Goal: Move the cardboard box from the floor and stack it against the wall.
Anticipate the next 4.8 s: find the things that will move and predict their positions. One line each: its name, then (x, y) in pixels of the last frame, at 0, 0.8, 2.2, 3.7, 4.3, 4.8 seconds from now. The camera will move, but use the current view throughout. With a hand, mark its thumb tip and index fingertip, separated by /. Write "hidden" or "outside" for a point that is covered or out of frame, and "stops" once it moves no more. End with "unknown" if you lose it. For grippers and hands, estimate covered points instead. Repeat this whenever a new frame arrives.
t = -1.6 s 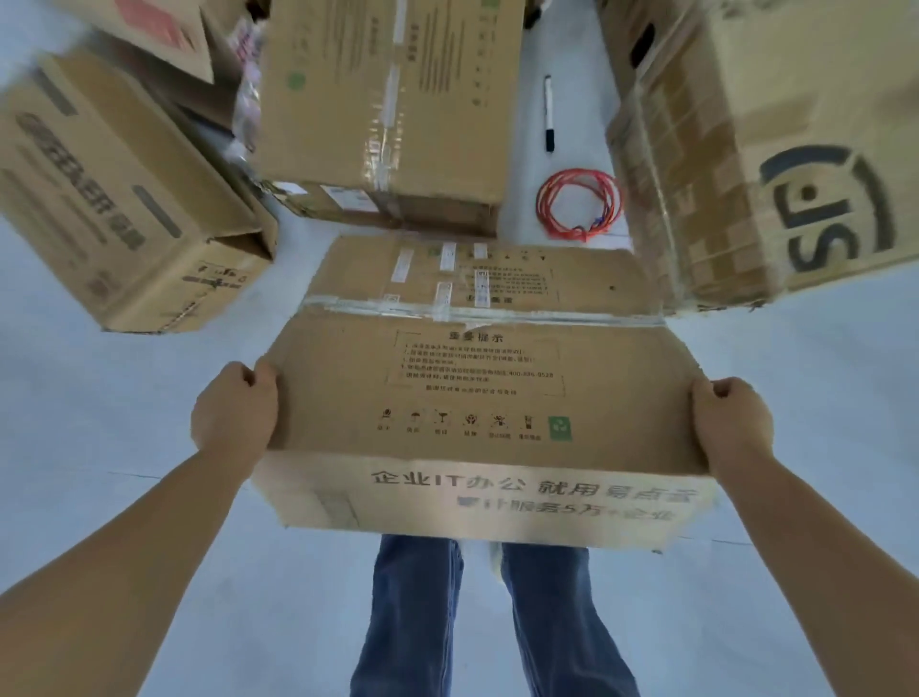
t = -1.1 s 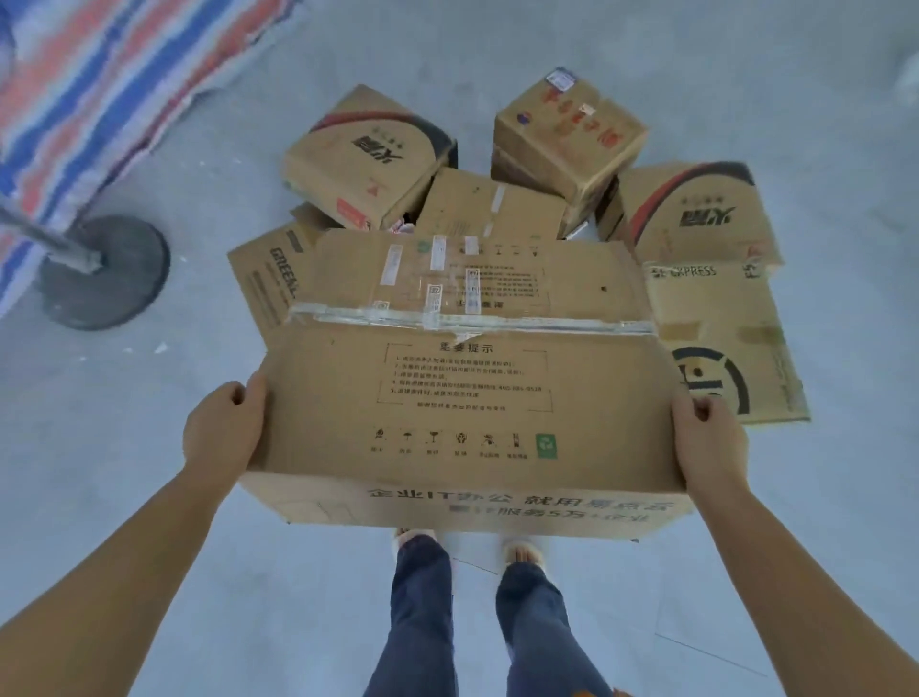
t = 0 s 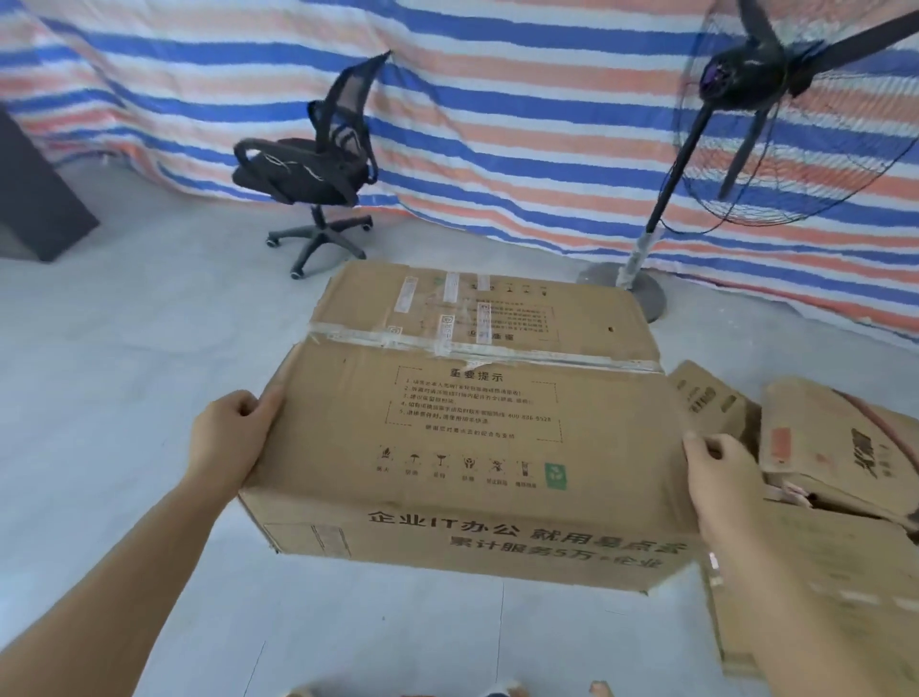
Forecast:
wide cardboard box with shiny clear tape: (474, 420) outside outside outside outside outside
left hand: (274, 390)/(250, 425) outside outside unknown
right hand: (694, 430)/(687, 442) (141, 395)/(146, 415) outside outside outside outside

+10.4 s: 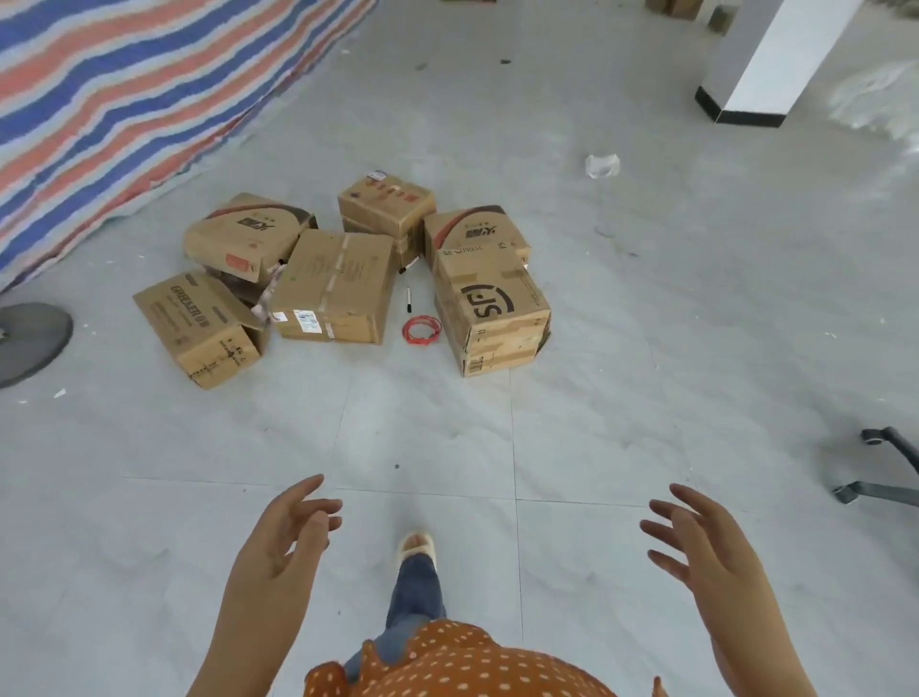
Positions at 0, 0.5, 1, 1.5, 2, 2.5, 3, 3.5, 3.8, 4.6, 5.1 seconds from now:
SF Express cardboard box: (491, 309) (491, 309) (491, 309) (483, 301) (490, 297) (476, 223) (400, 233) (364, 448) (329, 528) outside outside
left hand: (315, 517)/(330, 481) (385, 235)/(396, 217) (469, 188)/(470, 182) (474, 304)/(468, 313) (468, 281)/(467, 284) (456, 195)/(455, 195) (453, 235)/(447, 230) (477, 520)/(464, 497) (449, 667)/(438, 631) outside unknown
right hand: (679, 513)/(667, 488) (638, 260)/(633, 253) (617, 176)/(611, 170) (543, 291)/(547, 298) (544, 262)/(536, 264) (550, 163)/(538, 166) (488, 125)/(484, 132) (403, 281)/(405, 295) (335, 348)/(329, 369) outside unknown

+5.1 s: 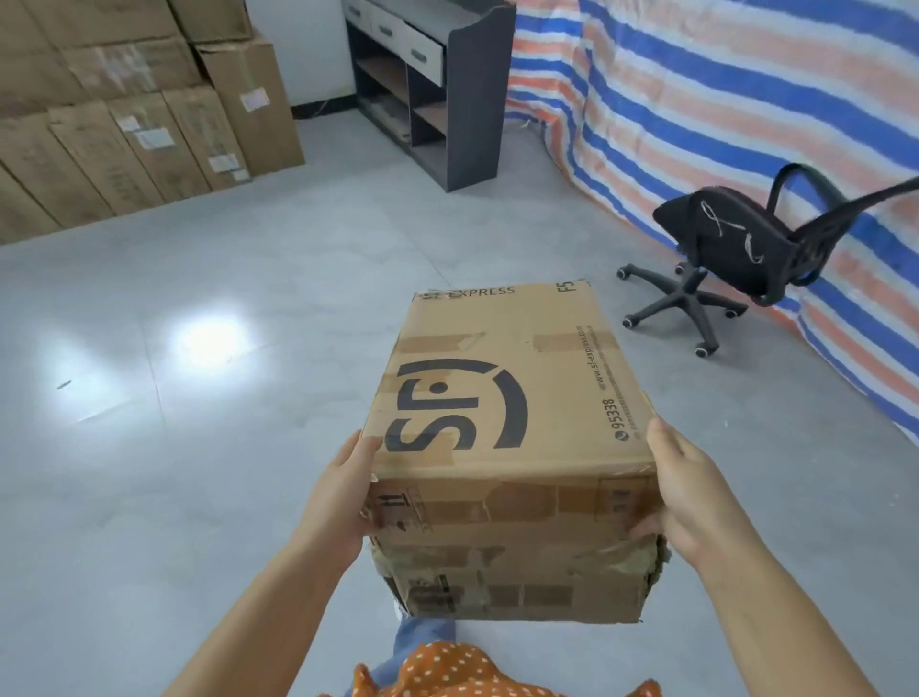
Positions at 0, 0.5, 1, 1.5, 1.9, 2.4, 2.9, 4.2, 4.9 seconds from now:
SF Express cardboard box: (513, 446) (428, 241) (392, 122) (337, 68) (304, 26) outside outside outside outside
left hand: (381, 433)/(401, 432) (330, 245)/(347, 240) (318, 139)/(332, 132) (274, 72)/(286, 69) (248, 35)/(258, 22) outside outside outside outside
right hand: (656, 419)/(626, 411) (527, 218)/(511, 226) (461, 98)/(447, 106) (392, 50)/(383, 60) (355, 14)/(349, 21) outside outside outside outside

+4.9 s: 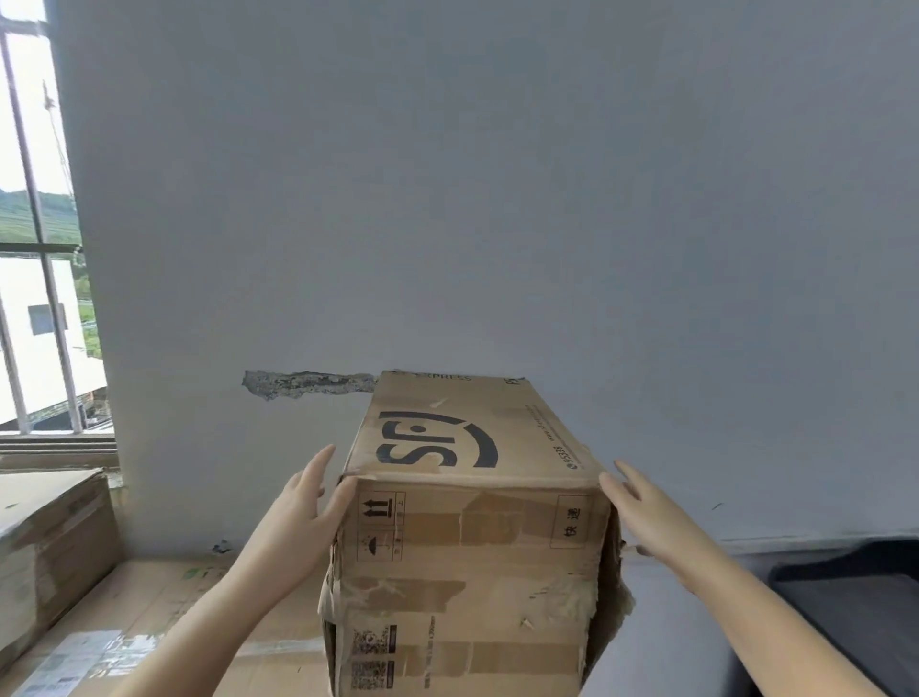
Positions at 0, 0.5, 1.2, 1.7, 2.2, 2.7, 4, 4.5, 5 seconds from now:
SF Express cardboard box: (471, 525) (409, 579) hidden hidden hidden hidden hidden hidden hidden
left hand: (350, 476)/(331, 439) (301, 562)/(312, 518) unknown
right hand: (603, 466)/(612, 452) outside/(684, 627) unknown

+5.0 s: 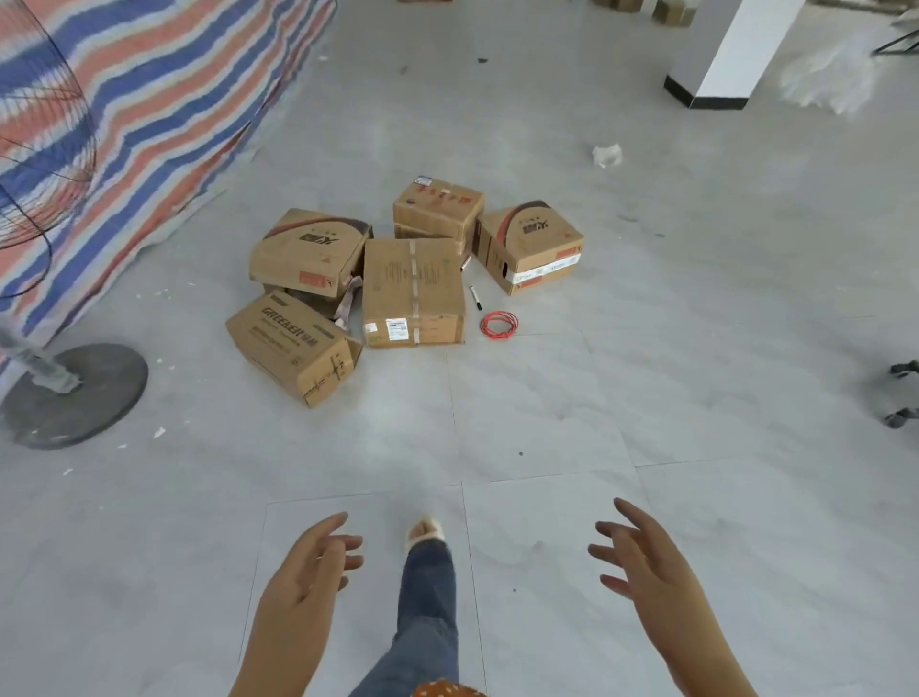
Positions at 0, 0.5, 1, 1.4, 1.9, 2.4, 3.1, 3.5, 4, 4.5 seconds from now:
wide cardboard box with white tape strips: (414, 292) (414, 292) (414, 292) (414, 292) (414, 292) (409, 291) (426, 285) (395, 255) (386, 226) (424, 260)
left hand: (335, 544)/(355, 522) (408, 235)/(421, 225) (444, 166)/(451, 158) (409, 153)/(413, 148) (387, 188)/(391, 190) (424, 292)/(429, 296) (388, 294)/(393, 308) (350, 251)/(357, 262) (380, 212)/(390, 214) (507, 255)/(510, 255)
right hand: (616, 534)/(607, 500) (589, 270)/(585, 255) (584, 162)/(578, 156) (521, 133)/(517, 129) (451, 155)/(448, 159) (427, 237)/(428, 242) (425, 217)/(434, 221) (434, 186)/(440, 194) (421, 140)/(423, 153) (412, 148)/(413, 157)

